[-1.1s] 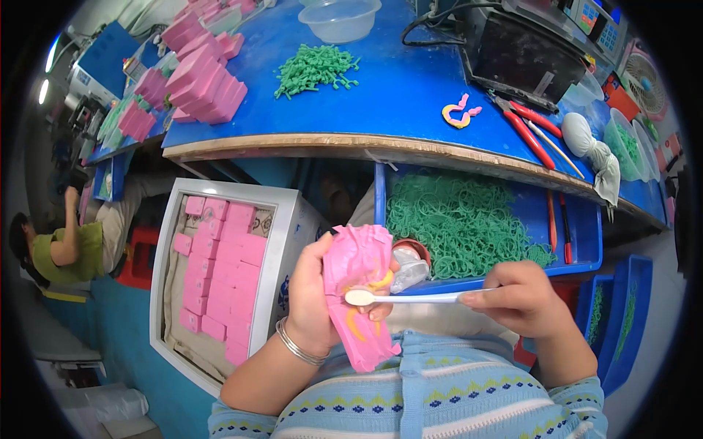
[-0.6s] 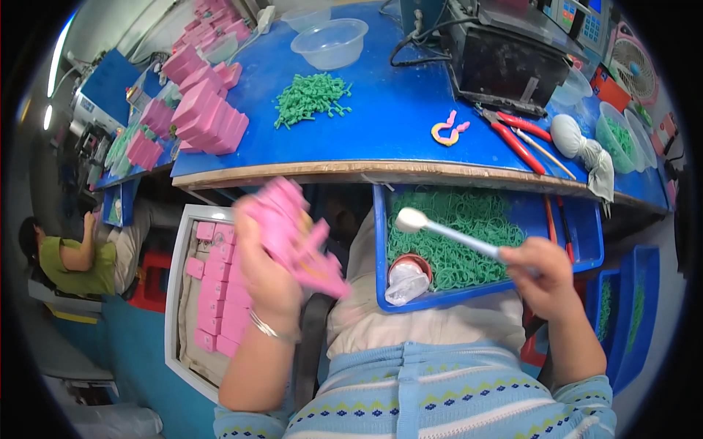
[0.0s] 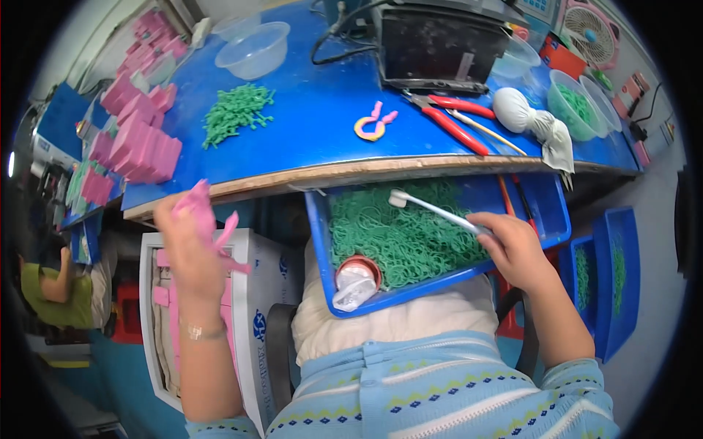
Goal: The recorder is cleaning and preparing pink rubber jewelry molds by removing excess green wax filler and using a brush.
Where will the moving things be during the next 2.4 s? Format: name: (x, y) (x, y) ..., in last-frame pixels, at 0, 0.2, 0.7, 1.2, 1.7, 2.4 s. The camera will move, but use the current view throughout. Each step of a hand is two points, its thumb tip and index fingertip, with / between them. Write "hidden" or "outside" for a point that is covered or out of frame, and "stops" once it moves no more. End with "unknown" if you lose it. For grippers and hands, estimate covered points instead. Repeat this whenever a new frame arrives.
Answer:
pink rubber mold: (207, 225) (253, 283) (357, 303) (382, 284) (385, 316) (351, 292)
yellow and pink ring-shaped mold insert: (373, 124) (373, 124) (373, 124) (373, 124) (373, 124) (313, 223)
left hand: (193, 203)/(204, 195) (201, 250)/(247, 233) (308, 249)/(369, 266) (365, 299)/(365, 271) (379, 303)/(381, 274) (343, 285)/(337, 261)
right hand: (480, 241)/(472, 222) (471, 235)/(469, 223) (370, 299)/(374, 273) (387, 287)/(395, 263) (389, 312)/(408, 289) (348, 267)/(340, 245)

